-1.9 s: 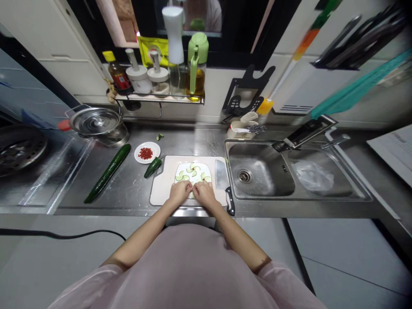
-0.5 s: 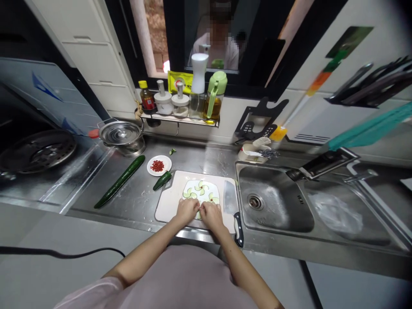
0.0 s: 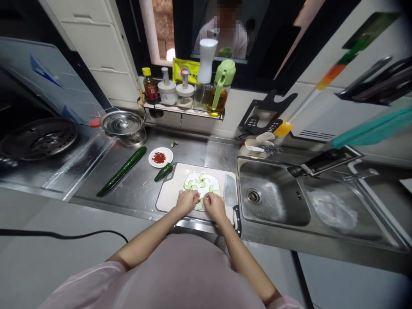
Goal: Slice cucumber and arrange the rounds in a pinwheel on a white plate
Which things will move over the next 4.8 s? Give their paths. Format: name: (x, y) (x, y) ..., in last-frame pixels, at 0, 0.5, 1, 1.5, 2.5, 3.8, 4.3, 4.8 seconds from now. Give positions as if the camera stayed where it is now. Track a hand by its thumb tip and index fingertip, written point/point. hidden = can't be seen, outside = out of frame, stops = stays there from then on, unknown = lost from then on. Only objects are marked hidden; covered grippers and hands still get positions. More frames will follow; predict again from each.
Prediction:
left hand: (199, 198)/(199, 199) (196, 188)/(197, 188) (162, 159)/(162, 158) (156, 149)/(157, 150) (159, 149)/(158, 147) (189, 170)/(188, 167) (192, 176)/(190, 174) (191, 178)/(190, 174)
right hand: (206, 197)/(205, 200) (206, 198)/(205, 200) (209, 194)/(206, 197) (209, 190)/(207, 194) (211, 191)/(209, 195) (195, 181)/(194, 182) stops

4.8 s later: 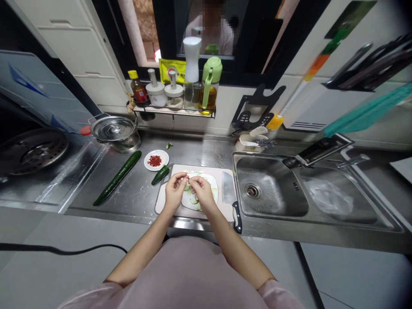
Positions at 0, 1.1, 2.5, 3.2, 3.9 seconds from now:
small red chili slice: (187, 177) (187, 187) hidden (191, 188) (191, 188)
left hand: (187, 178)/(186, 174) (184, 186)/(185, 185) (187, 186)/(188, 187) (171, 185)/(168, 181) (183, 199)/(182, 193)
right hand: (190, 178)/(190, 181) (191, 186)/(191, 188) (191, 185)/(191, 186) (225, 195)/(223, 195) (217, 205)/(216, 200)

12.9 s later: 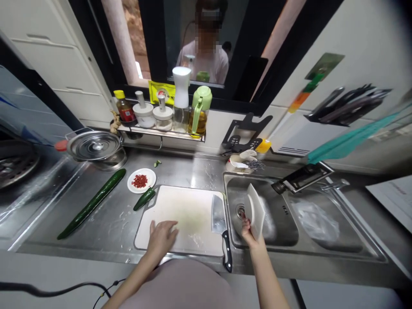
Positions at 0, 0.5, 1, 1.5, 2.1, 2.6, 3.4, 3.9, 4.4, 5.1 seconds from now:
white square plate: (256, 212) (208, 179) (198, 175) stops
short cucumber piece: (144, 199) (144, 199) (144, 199) (144, 199) (144, 199) (144, 199) (144, 199) (144, 199) (150, 195) (156, 194)
left hand: (175, 229)/(178, 223) (173, 233)/(176, 227) (173, 234)/(177, 227) (173, 234)/(176, 228) (172, 235)/(176, 228) (172, 236)/(176, 229) (175, 241)/(178, 233) (182, 214)/(185, 208) (152, 201)/(145, 191) (155, 193)/(153, 186)
right hand: (247, 219)/(247, 214) (216, 179)/(219, 176) (206, 174)/(208, 171) (205, 175)/(207, 172) (203, 176)/(208, 176) (202, 177)/(209, 177) (227, 214)/(226, 215) (224, 229)/(226, 226) stops

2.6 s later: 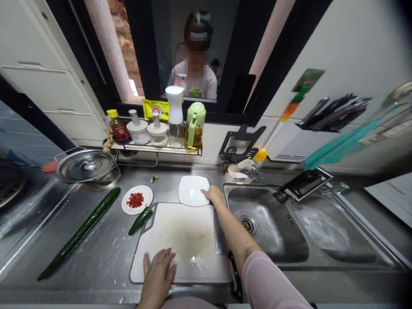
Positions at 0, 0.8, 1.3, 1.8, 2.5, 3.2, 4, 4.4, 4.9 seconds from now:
black-handled cleaver: (223, 243) (223, 243) (225, 242) (225, 244) (223, 242) (215, 242) (189, 245) (187, 246) (185, 244)
short cucumber piece: (140, 221) (140, 221) (140, 221) (146, 216) (152, 214) (173, 234) stops
left hand: (172, 264)/(176, 254) (175, 270)/(178, 258) (181, 236)/(184, 229) (147, 223)/(140, 212) (151, 214)/(149, 206) (176, 238)/(175, 230) (175, 243)/(180, 235) stops
right hand: (201, 190)/(208, 190) (230, 231)/(229, 232) (229, 249)/(231, 245) (229, 255)/(231, 244) (227, 252)/(230, 244) (219, 253)/(217, 249) (198, 259)/(196, 254) (197, 265)/(193, 260) (195, 267)/(190, 260)

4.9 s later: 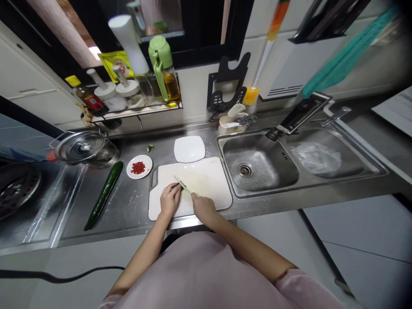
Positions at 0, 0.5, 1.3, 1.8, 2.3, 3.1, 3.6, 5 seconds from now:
black-handled cleaver: (185, 188) (184, 187) (184, 186) (183, 185) (184, 184) (185, 184) (194, 179) (204, 188)
cucumber end slice: hidden hidden hidden hidden hidden hidden (183, 188) (165, 173)
left hand: (179, 189)/(182, 185) (179, 189)/(182, 186) (179, 189)/(182, 186) (178, 188)/(182, 185) (178, 189)/(181, 184) (178, 189)/(181, 184) (179, 188)/(179, 182) (162, 173)/(162, 171)
right hand: (197, 202)/(194, 199) (197, 201)/(193, 198) (196, 200)/(191, 197) (194, 197)/(190, 194) (195, 195)/(191, 194) (195, 195)/(191, 193) (206, 185)/(201, 182) (217, 194)/(214, 185)

